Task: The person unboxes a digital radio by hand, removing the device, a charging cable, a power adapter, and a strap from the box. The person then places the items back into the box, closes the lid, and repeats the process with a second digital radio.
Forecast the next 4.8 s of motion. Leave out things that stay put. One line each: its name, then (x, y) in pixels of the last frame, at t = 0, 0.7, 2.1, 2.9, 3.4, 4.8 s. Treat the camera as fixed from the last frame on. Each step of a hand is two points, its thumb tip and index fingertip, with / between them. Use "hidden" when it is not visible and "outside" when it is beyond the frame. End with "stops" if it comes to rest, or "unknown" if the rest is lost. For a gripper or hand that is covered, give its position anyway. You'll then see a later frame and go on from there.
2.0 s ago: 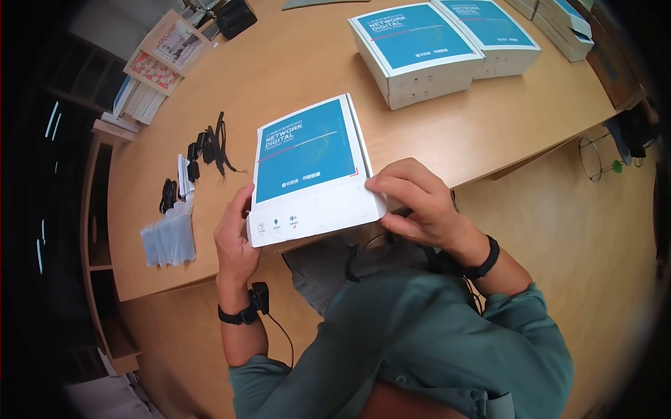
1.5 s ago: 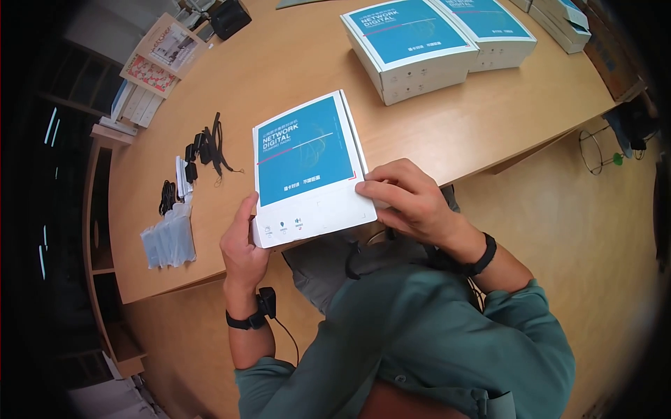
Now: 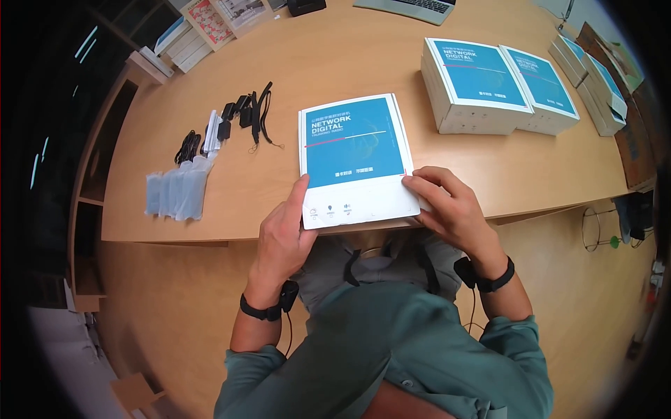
blue and white radio box: (354, 159) (347, 156) (348, 159) (433, 157) (428, 150) (371, 112)
left hand: (312, 216)/(304, 174) (316, 215)/(305, 175) (313, 211)/(308, 165) (386, 179)/(414, 160) (354, 152)/(393, 116) (277, 122)/(280, 89)
right hand: (424, 207)/(407, 180) (421, 203)/(408, 173) (414, 195)/(405, 157) (399, 183)/(403, 134) (398, 176)/(402, 117) (404, 149)/(405, 98)

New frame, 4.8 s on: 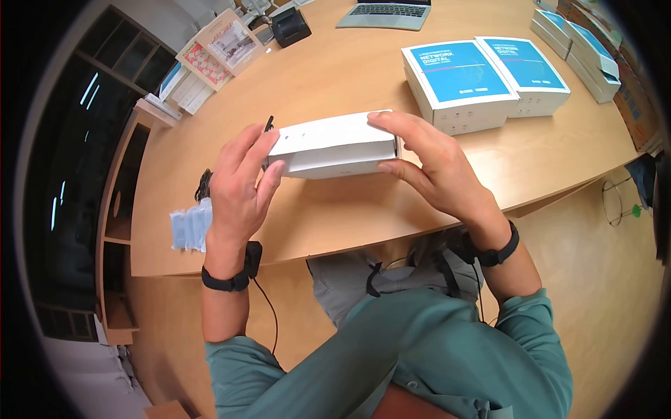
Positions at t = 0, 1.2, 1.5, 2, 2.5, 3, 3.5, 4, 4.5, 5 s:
blue and white radio box: (331, 145) (364, 186) (348, 177) (233, 88) (233, 105) (228, 100) (225, 106) stops
blue and white radio box: (458, 79) (458, 79) (458, 79) (458, 79) (458, 79) (458, 79) (458, 79) (453, 78) (357, 165) (357, 195)
left hand: (273, 159)/(269, 130) (326, 241)/(327, 215) (304, 223)/(298, 191) (202, 109)/(206, 108) (213, 122)/(214, 125) (242, 109)/(233, 97) (326, 71)/(318, 46) (423, 55)/(401, 39) (342, 223)/(350, 174) (281, 154)/(284, 132)
right hand: (385, 165)/(373, 119) (413, 198)/(416, 169) (393, 200)/(406, 153) (400, 198)/(396, 181) (399, 200)/(396, 188) (400, 203)/(396, 190) (489, 143)/(504, 113) (508, 120)/(510, 101) (402, 172)/(399, 145) (411, 192)/(405, 159)

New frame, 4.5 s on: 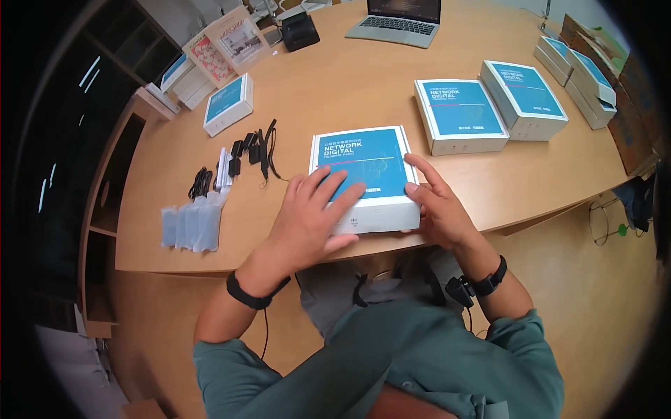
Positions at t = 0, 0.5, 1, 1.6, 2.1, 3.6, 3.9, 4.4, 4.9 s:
blue and white radio box: (363, 176) (363, 206) (365, 203) (369, 229) (362, 201) (354, 185) stops
black wrist strap: (272, 150) (272, 150) (272, 150) (272, 150) (272, 150) (266, 141) (277, 124) (363, 154) (341, 152)
left hand: (346, 233)/(360, 185) (298, 158)/(304, 137) (303, 93)/(294, 84) (302, 161)/(292, 140) (323, 118)/(319, 105) (267, 156)/(262, 159) (279, 137)/(278, 138) (341, 165)/(341, 162) (253, 144)/(248, 140)
right hand: (408, 186)/(405, 159) (415, 206)/(410, 174) (423, 221)/(415, 188) (430, 240)/(413, 209) (401, 252)/(406, 209) (394, 228)/(393, 195) stops

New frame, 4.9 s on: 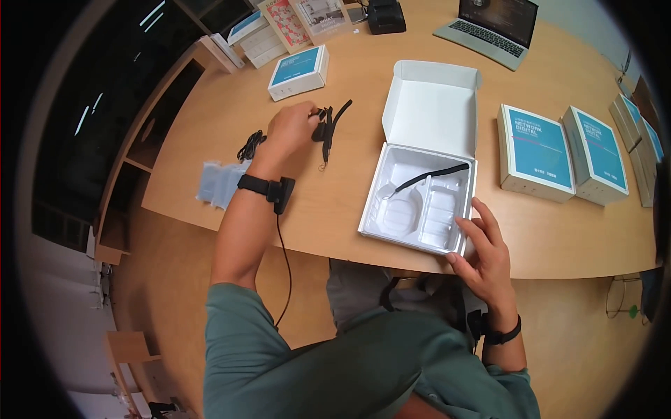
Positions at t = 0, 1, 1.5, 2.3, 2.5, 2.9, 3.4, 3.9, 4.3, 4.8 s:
black power adapter: (318, 131) (401, 212) stops
antenna in white sleeve: (284, 138) (284, 138) (324, 143) (424, 161) (434, 172) (418, 174) stops
coiled black charging cable: (247, 147) (247, 147) (247, 147) (247, 147) (247, 147) (245, 147) (243, 148) (406, 148) (436, 172) (422, 166)
left hand: (321, 121)/(316, 116) (401, 225)/(402, 204) (295, 128)/(292, 126) (399, 163)/(400, 159) (418, 166)/(415, 162) (268, 123)/(267, 121) (242, 150)/(235, 152) (383, 151)/(384, 139) (413, 171)/(410, 169) (294, 161)/(291, 154)

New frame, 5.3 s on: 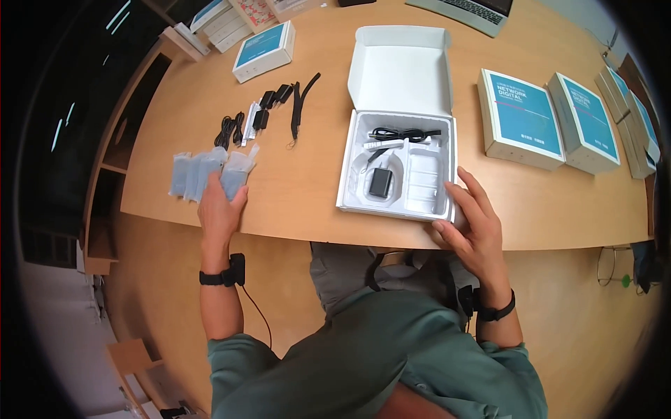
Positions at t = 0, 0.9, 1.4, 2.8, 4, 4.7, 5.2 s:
blue and white radio box: (398, 164) (411, 166) (416, 163) (396, 164) (393, 165) (394, 128) (391, 100)
radio in translucent plastic bag: (236, 176) (464, 163) (459, 188) (446, 199) (446, 199) hidden hidden
left hand: (241, 188)/(219, 172) (454, 162)/(432, 123) (452, 157)/(425, 145) (348, 68)/(353, 68) (354, 143)/(354, 116) (341, 137)/(350, 93) (339, 112)/(347, 76)
right hand: (435, 224)/(448, 185) (441, 226)/(453, 187) (442, 225)/(454, 190) (438, 225)/(449, 188) (438, 224)/(452, 186) (447, 169)/(450, 99) (442, 140)/(438, 77)

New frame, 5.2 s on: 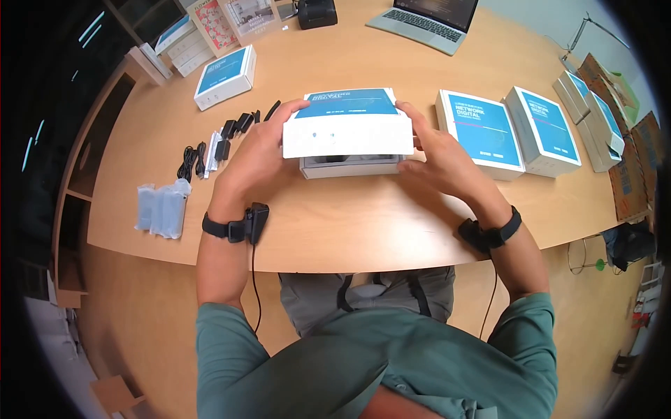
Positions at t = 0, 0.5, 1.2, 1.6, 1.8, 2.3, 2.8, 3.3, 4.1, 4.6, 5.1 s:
left hand: (298, 144)/(306, 107) (306, 155)/(309, 108) (306, 173)/(316, 115) (303, 168)/(314, 115) (307, 167)/(314, 116) (310, 182)/(312, 120) (302, 153)/(305, 114) (307, 155)/(304, 124) (306, 146)/(304, 123) stops
right hand: (401, 166)/(396, 105) (405, 164)/(392, 110) (406, 158)/(393, 116) (405, 157)/(392, 119) (406, 157)/(393, 119) (402, 156)/(392, 119) (404, 157)/(393, 119) (407, 161)/(395, 124) (398, 176)/(388, 131) (400, 181)/(387, 136) (391, 189)/(389, 143)

